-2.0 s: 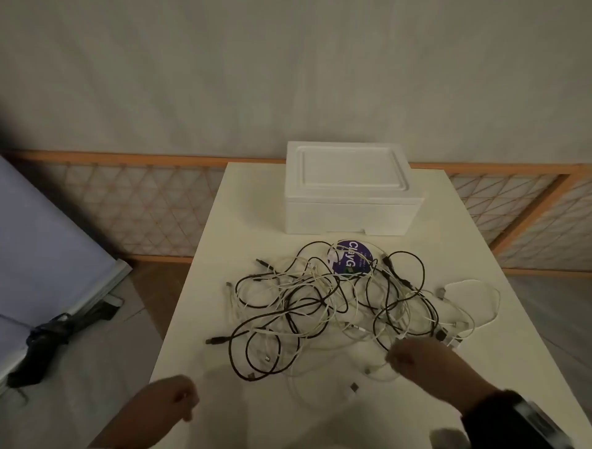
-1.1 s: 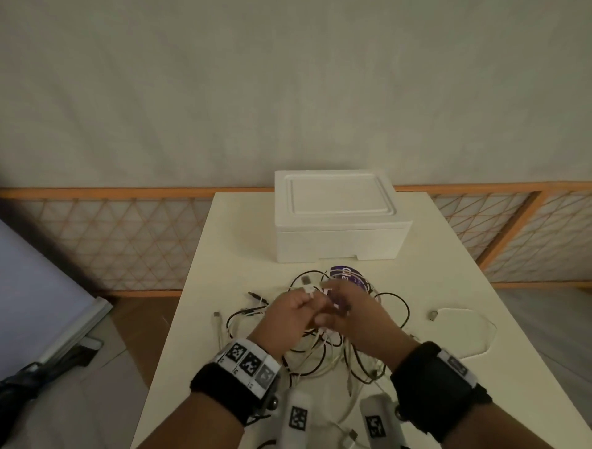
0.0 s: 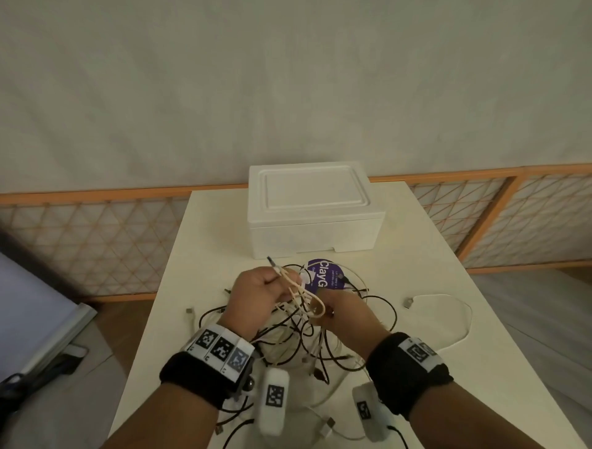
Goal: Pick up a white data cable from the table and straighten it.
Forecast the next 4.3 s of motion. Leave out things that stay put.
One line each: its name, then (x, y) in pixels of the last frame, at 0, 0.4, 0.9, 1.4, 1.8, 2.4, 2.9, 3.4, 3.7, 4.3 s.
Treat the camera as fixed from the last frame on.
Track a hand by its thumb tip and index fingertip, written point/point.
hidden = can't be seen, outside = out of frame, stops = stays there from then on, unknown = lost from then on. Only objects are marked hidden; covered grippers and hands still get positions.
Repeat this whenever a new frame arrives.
white data cable: (314, 310) (297, 302) (301, 268) (367, 275) (385, 252) (401, 232) (458, 220) (329, 291) (316, 294) (321, 285)
left hand: (294, 276)/(301, 279) (320, 300)/(331, 303) (312, 287)/(318, 284) (302, 276)/(308, 275) (294, 257)/(300, 255) (327, 284)/(333, 287) (319, 289)/(325, 291) (293, 266)/(303, 270) (283, 254)/(295, 258) (267, 268)/(280, 274)
right hand: (309, 317)/(313, 316) (311, 281)/(309, 281) (322, 289)/(327, 293) (325, 316)/(329, 303) (321, 300)/(315, 298) (336, 258)/(329, 261) (355, 225)/(354, 225) (322, 299)/(311, 297) (325, 299)/(322, 288) (327, 263)/(323, 262)

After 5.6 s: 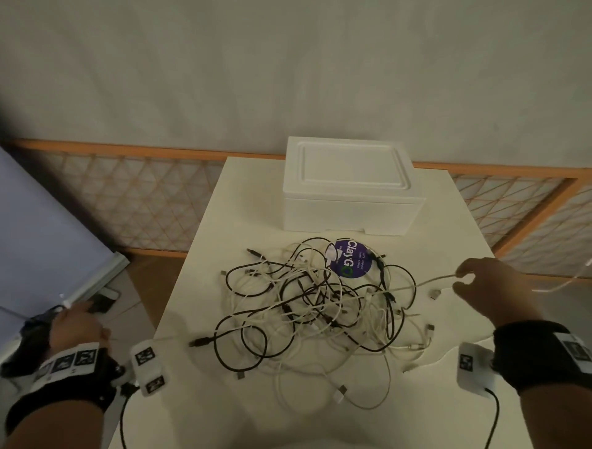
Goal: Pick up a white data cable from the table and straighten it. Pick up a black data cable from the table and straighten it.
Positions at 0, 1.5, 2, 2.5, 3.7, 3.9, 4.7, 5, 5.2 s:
white data cable: (370, 296) (281, 305) (280, 301) (270, 315) (315, 396) (328, 404) (329, 362) (330, 349) (341, 352)
short white data cable: (453, 350) (434, 313) (442, 322) (439, 331) hidden hidden hidden hidden hidden
black data cable: (384, 344) hidden hidden hidden (344, 324) (349, 314) (334, 343) (351, 334) (348, 317)
left hand: (89, 307)/(88, 305) (281, 251)/(295, 242) (285, 250)/(300, 256) (264, 254)/(269, 260) (273, 324)/(270, 326) (301, 326)/(295, 336) (303, 295)/(321, 295) (289, 287)/(301, 291) (271, 282)/(269, 293)
right hand: (454, 283)/(458, 280) (287, 248)/(288, 262) (283, 239)/(283, 285) (267, 308)/(268, 295) (359, 334)/(347, 322) (352, 300)/(354, 297) (350, 352)/(339, 346) (359, 340)/(351, 333) (392, 310)/(388, 311)

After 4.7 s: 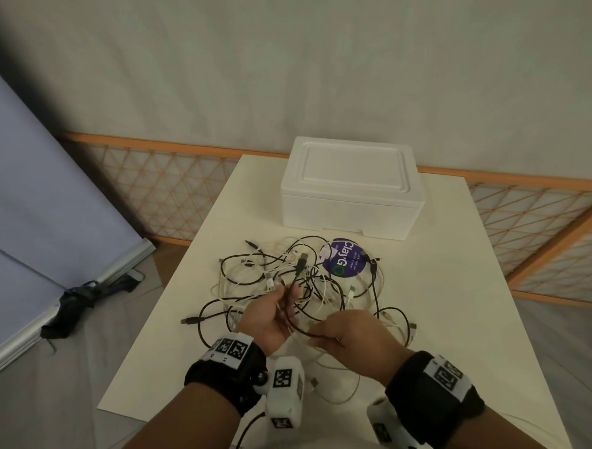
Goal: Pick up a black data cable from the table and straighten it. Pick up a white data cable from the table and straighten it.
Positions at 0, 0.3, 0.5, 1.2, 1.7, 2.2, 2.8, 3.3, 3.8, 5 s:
white data cable: (298, 351) (301, 339) (310, 343) hidden hidden (283, 299) (313, 288) (328, 289) (283, 312) hidden
black data cable: (305, 333) (324, 328) (324, 311) (345, 338) (311, 310) (311, 291) (333, 287) (344, 302) (290, 309) (291, 429)
left hand: (283, 286)/(298, 287) (271, 277)/(280, 282) (253, 271)/(248, 279) (304, 266)/(297, 276) (316, 257)/(327, 253) (208, 244)/(215, 257) (296, 275)/(288, 298) (314, 269)/(312, 283) (244, 258)/(242, 281) (272, 339)/(270, 331)
right hand: (311, 341)/(304, 335) (326, 332)/(321, 326) (367, 309)/(365, 310) (361, 267)/(359, 275) (302, 293)/(305, 299) (346, 288)/(356, 295) (332, 287)/(342, 285) (353, 292)/(344, 246) (296, 305)/(321, 313) (271, 340)/(269, 314)

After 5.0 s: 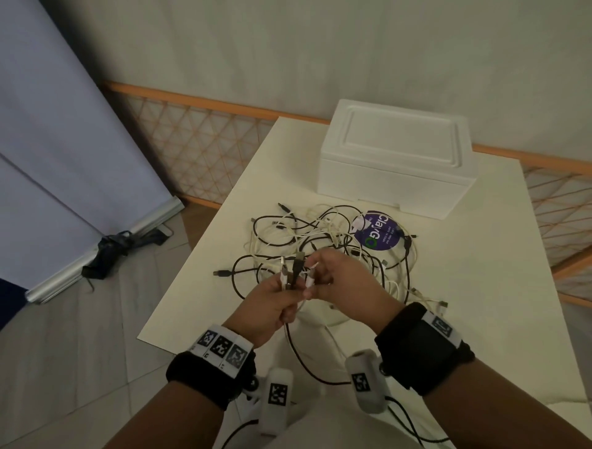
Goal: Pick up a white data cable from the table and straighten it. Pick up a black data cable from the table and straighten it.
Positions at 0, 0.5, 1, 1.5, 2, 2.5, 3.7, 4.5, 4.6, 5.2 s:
white data cable: hidden hidden hidden hidden hidden hidden hidden (316, 327) (326, 326) (348, 348)
black data cable: (319, 380) (321, 351) (318, 359) (331, 332) (325, 312) (334, 295) (359, 328) (322, 307) (327, 318) (339, 346)
white data cable: (310, 276) (294, 290) (299, 281) (289, 259) (300, 253) (271, 252) (477, 159) (349, 342) (354, 349) (377, 363)
left hand: (305, 297)/(304, 288) (285, 259)/(280, 270) (306, 289)/(305, 277) (307, 245)/(307, 246) (315, 238)/(316, 229) (308, 213)/(305, 211) (314, 244)/(314, 250) (263, 234)/(267, 268) (255, 256)/(251, 283) (245, 286)/(257, 286)
right hand: (305, 296)/(305, 271) (291, 310)/(288, 303) (301, 275)/(296, 275) (307, 264)/(306, 241) (310, 237)/(311, 234) (315, 252)/(313, 239) (384, 124)/(378, 128) (322, 312)/(319, 302) (346, 318)/(359, 329) (443, 326)/(440, 329)

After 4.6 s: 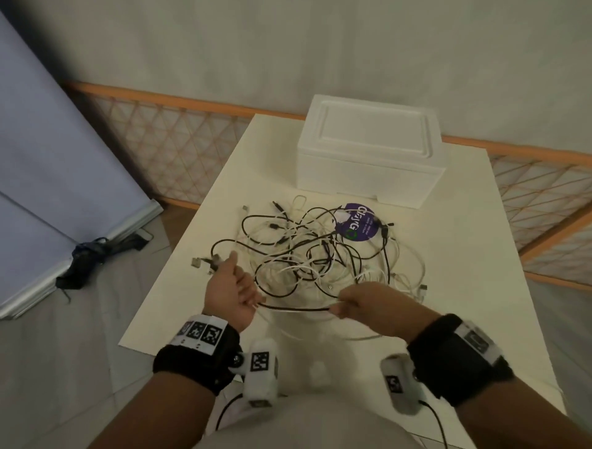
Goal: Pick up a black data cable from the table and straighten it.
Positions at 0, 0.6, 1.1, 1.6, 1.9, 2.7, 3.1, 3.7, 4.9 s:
white data cable: (310, 318) (333, 338) (282, 323) hidden hidden hidden hidden hidden hidden
black data cable: (310, 309) (323, 336) (298, 332) (297, 307) (289, 284) (295, 315) (307, 322) (303, 284) (357, 348)
white data cable: (338, 337) (360, 349) hidden hidden hidden hidden hidden hidden hidden
white data cable: (419, 261) (419, 261) (422, 250) (314, 208) (279, 199) (309, 214) (293, 229) (293, 175) (403, 197)
left hand: (235, 253)/(232, 280) (228, 284)/(239, 283) (227, 260)/(226, 268) (274, 226)/(288, 223) (279, 210)/(282, 219) (297, 227)/(300, 225) (239, 196)/(227, 198) (308, 189)/(308, 188) (335, 245)/(328, 245)
right hand: (329, 308)/(342, 318) (421, 310)/(419, 313) (416, 290)/(430, 294) (325, 211)/(322, 208) (266, 220)/(277, 208) (298, 228)/(304, 234) (344, 245)/(342, 249) (308, 210)/(318, 200) (420, 145)/(410, 178)

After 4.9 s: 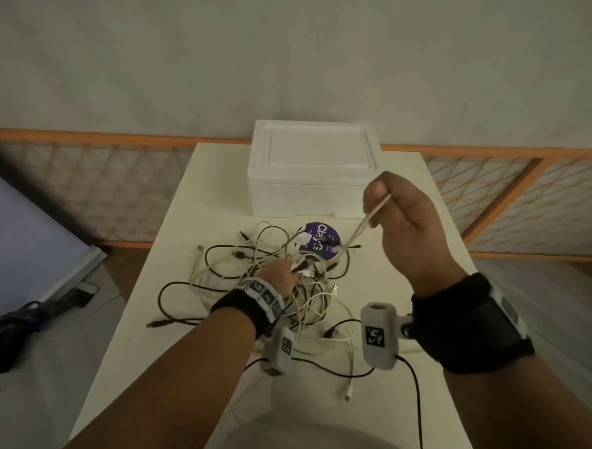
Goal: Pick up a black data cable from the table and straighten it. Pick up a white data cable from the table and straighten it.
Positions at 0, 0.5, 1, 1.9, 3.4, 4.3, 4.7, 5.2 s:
black data cable: (342, 375) (316, 367) (249, 353) (240, 396) (259, 346) (251, 342) (258, 352) (249, 360)
white data cable: (361, 227) (361, 287) (263, 347) hidden hidden hidden hidden hidden
white data cable: hidden hidden hidden (223, 320) (237, 241) (235, 279) (255, 288) (246, 243)
left hand: (302, 272)/(295, 273) (235, 262)/(225, 264) (125, 319)/(124, 341) (179, 319)/(187, 334) (241, 250)/(247, 258) (151, 249)/(156, 270) (176, 263)/(173, 287) (247, 270)/(250, 264)
right hand: (370, 181)/(366, 213) (393, 271)/(397, 239) (273, 353)/(300, 362) (228, 331)/(229, 323) (238, 244)/(236, 242) (265, 269)/(268, 271) (262, 258)/(285, 271) (233, 233)/(255, 249)

